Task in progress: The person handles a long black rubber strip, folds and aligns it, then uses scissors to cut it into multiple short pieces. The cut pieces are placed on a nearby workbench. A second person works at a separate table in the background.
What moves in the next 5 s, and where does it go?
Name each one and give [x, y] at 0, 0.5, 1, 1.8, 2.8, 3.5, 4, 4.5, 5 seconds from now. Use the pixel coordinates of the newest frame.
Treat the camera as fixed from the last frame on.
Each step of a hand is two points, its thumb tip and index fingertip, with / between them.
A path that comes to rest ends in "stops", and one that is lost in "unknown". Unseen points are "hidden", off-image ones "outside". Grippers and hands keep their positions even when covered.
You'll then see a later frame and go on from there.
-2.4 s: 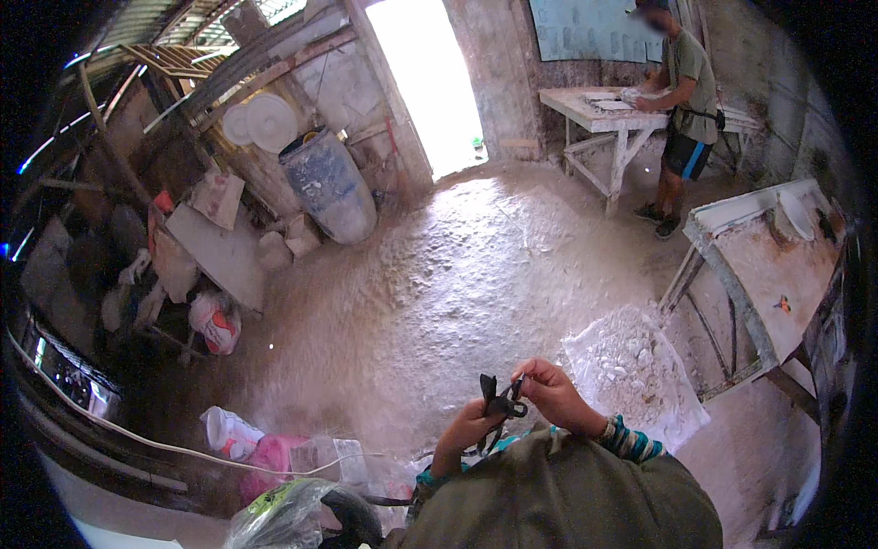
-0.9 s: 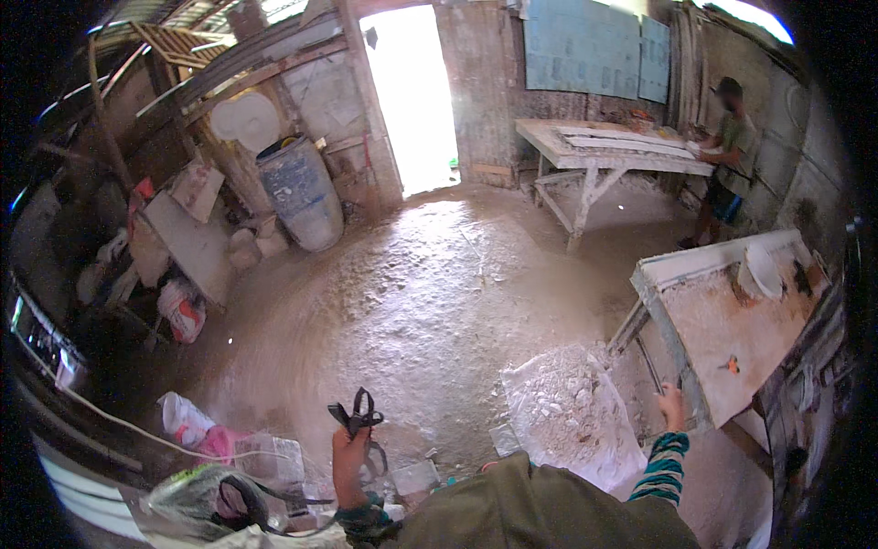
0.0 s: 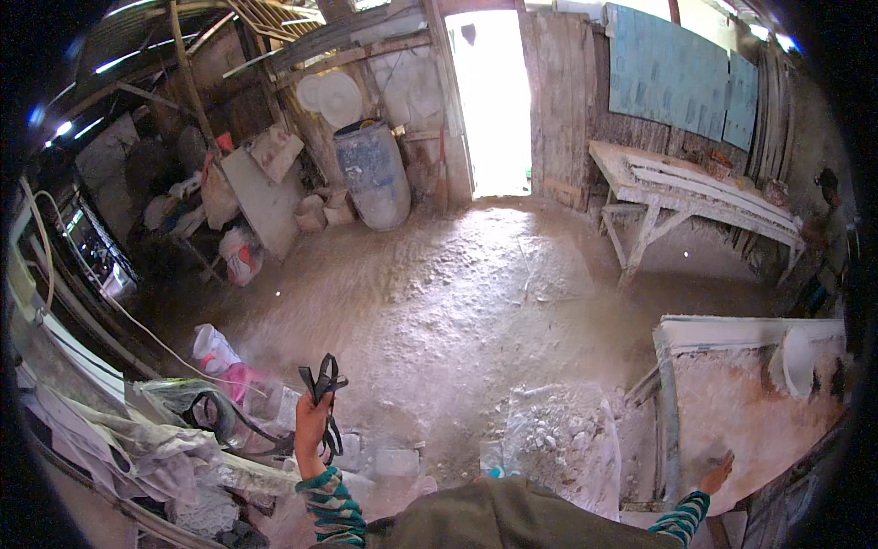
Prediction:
bundle of black rubber strips: [322, 393] [338, 391] [336, 390] [327, 389] [328, 376] [331, 388] [313, 367] [327, 379] [326, 381]
orange-handled scissors: [715, 463] [715, 463] [730, 465] [715, 484] [299, 384] [279, 389] [275, 383] [276, 387] [282, 390]
left hand: [334, 392]/[337, 397] [343, 395]/[344, 399] [342, 395]/[343, 397] [336, 390]/[338, 393] [321, 380]/[327, 372] [322, 386]/[329, 376] [320, 374]/[326, 365] [330, 387]/[336, 386] [319, 385]/[333, 387]
right hand: [729, 465]/[737, 453] [733, 460]/[738, 456] [733, 465]/[738, 468] [731, 476]/[727, 489] [319, 406]/[322, 403] [315, 418]/[326, 402] [318, 416]/[323, 401] [304, 416]/[315, 403] [310, 423]/[319, 403]

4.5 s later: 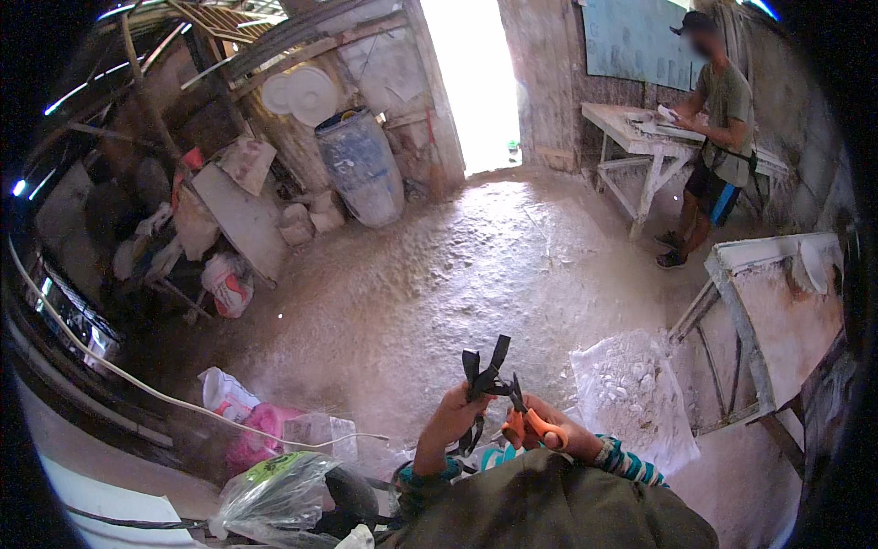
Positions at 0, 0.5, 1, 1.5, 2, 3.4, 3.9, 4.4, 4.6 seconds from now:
bundle of black rubber strips: [479, 386] [483, 388] [472, 386] [474, 386] [461, 387] [475, 392] [474, 390] [501, 409] [501, 410]
orange-handled scissors: [523, 416] [522, 417] [514, 419] [516, 420] [520, 422] [514, 421] [513, 423] [537, 427] [536, 428]
left hand: [491, 393]/[493, 390] [485, 396]/[490, 393] [463, 380]/[477, 388] [465, 384]/[475, 389] [452, 382]/[465, 388] [466, 386]/[477, 395] [465, 387]/[477, 396] [489, 407]/[488, 420] [488, 410]/[488, 421]
right hand: [553, 437]/[515, 419] [547, 444]/[514, 417] [525, 446]/[509, 420] [540, 448]/[508, 420] [539, 447]/[512, 418] [536, 447]/[501, 420] [540, 452]/[503, 421] [570, 443]/[513, 426] [566, 445]/[515, 427]

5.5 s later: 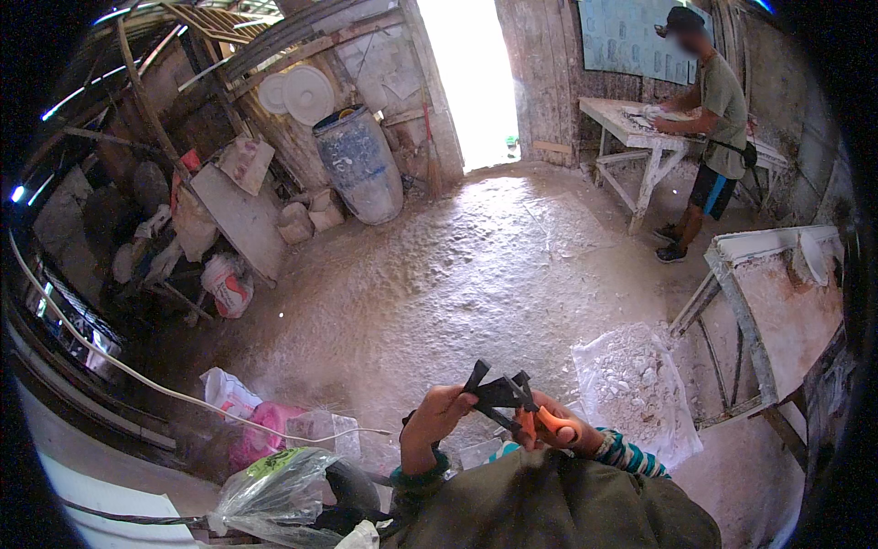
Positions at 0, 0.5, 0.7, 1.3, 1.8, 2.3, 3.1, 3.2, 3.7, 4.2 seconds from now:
bundle of black rubber strips: [488, 395] [494, 396] [497, 398] [486, 395] [437, 385] [482, 384] [539, 339] [545, 336] [468, 368] [460, 367]
orange-handled scissors: [534, 414] [534, 410] [536, 404] [548, 400] [528, 391] [515, 381] [559, 351] [563, 347] [517, 393] [521, 389]
left hand: [472, 395]/[473, 403] [487, 401]/[486, 395] [494, 410]/[494, 400] [482, 403]/[480, 396] [451, 397]/[447, 381] [517, 400]/[504, 393] [536, 399]/[540, 388] [532, 394]/[537, 382] [515, 397]/[516, 359] [501, 380]/[507, 374]
right hand: [570, 430]/[520, 417] [563, 421]/[518, 415] [573, 416]/[521, 412] [573, 419]/[537, 396] [536, 403]/[508, 400] [498, 403]/[489, 389] [534, 354]/[541, 334] [537, 352]/[546, 331] [501, 412]/[500, 369] [498, 416]/[491, 368]

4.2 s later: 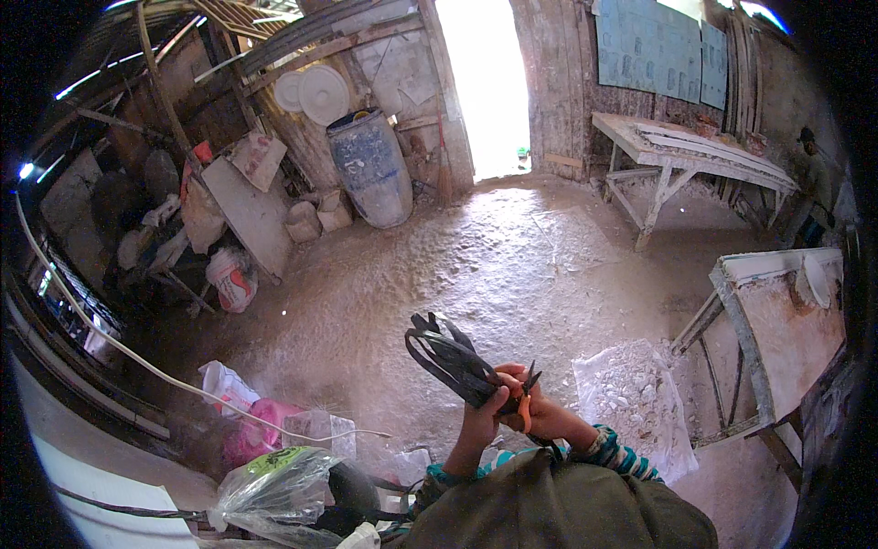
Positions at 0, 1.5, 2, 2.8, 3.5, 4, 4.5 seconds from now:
bundle of black rubber strips: [466, 375] [490, 368] [498, 372] [502, 379] [486, 372] [490, 363] [482, 381]
orange-handled scissors: [525, 399] [524, 408] [556, 404] [560, 407] [563, 405] [531, 407] [531, 406]
left hand: [507, 390]/[513, 384] [484, 395]/[487, 369] [490, 385]/[489, 374] [492, 394]/[491, 388] [480, 388]/[475, 381] [483, 381]/[471, 385] [474, 384]/[468, 381]
right hand: [502, 424]/[498, 377] [536, 443]/[518, 410] [573, 443]/[550, 401] [583, 447]/[538, 401] [586, 442]/[546, 406] [559, 434]/[521, 418] [561, 427]/[508, 418]

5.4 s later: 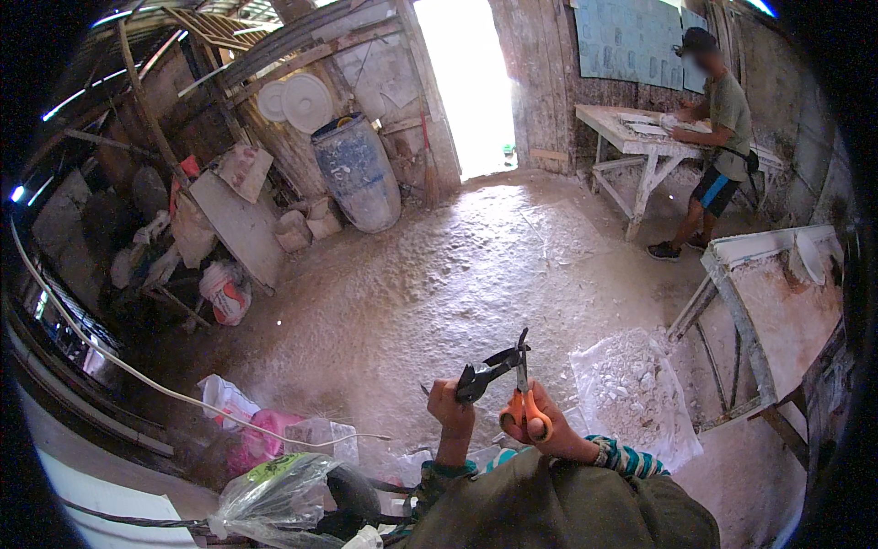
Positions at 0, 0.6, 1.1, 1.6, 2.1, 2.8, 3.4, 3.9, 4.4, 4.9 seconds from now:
bundle of black rubber strips: [473, 383] [466, 368] [481, 381] [482, 383] [496, 389] [481, 369] [495, 380] [502, 383] [486, 381] [496, 391]
orange-handled scissors: [523, 398] [518, 405] [528, 392] [525, 401] [542, 394] [524, 409] [536, 388] [545, 386] [578, 387] [610, 415]
left hand: [464, 381]/[460, 381] [455, 378]/[451, 377] [472, 383]/[469, 380] [472, 384]/[470, 380] [488, 384]/[483, 386] [467, 381]/[465, 377] [477, 389]/[475, 381] [485, 386]/[482, 387] [458, 381]/[470, 385] [477, 381]/[509, 394]
right hand: [539, 424]/[515, 406] [545, 432]/[511, 416] [548, 415]/[516, 402] [530, 433]/[531, 405] [567, 427]/[524, 395] [542, 441]/[523, 414] [563, 408]/[518, 392] [572, 412]/[534, 393] [591, 419]/[564, 391] [585, 429]/[595, 418]

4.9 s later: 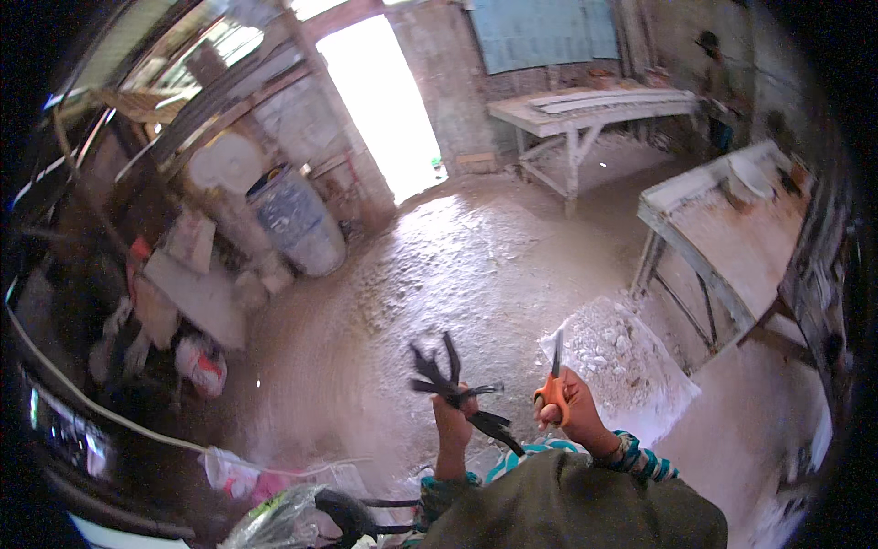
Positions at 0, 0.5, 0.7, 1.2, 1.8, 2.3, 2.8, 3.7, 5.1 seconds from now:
bundle of black rubber strips: [451, 391] [550, 414] [573, 403] [723, 356] [781, 318] [795, 250] [745, 245] [793, 239] [769, 209]
orange-handled scissors: [553, 384] [576, 453] [592, 452] [732, 397] [783, 354] [804, 273] [747, 249] [757, 247] [757, 247]
left hand: [431, 387]/[465, 391] [565, 423]/[569, 428] [585, 414]/[589, 420] [729, 366]/[729, 374] [785, 330]/[782, 337] [798, 256]/[797, 266] [748, 249]/[742, 249] [794, 254]/[785, 234] [784, 216]/[773, 207]
right hand: [538, 404]/[548, 391] [569, 470]/[579, 457] [586, 466]/[593, 450] [725, 411]/[731, 402] [776, 373]/[781, 370] [805, 284]/[805, 286] [796, 273]/[794, 275] [795, 244]/[787, 247] [762, 210]/[758, 214]

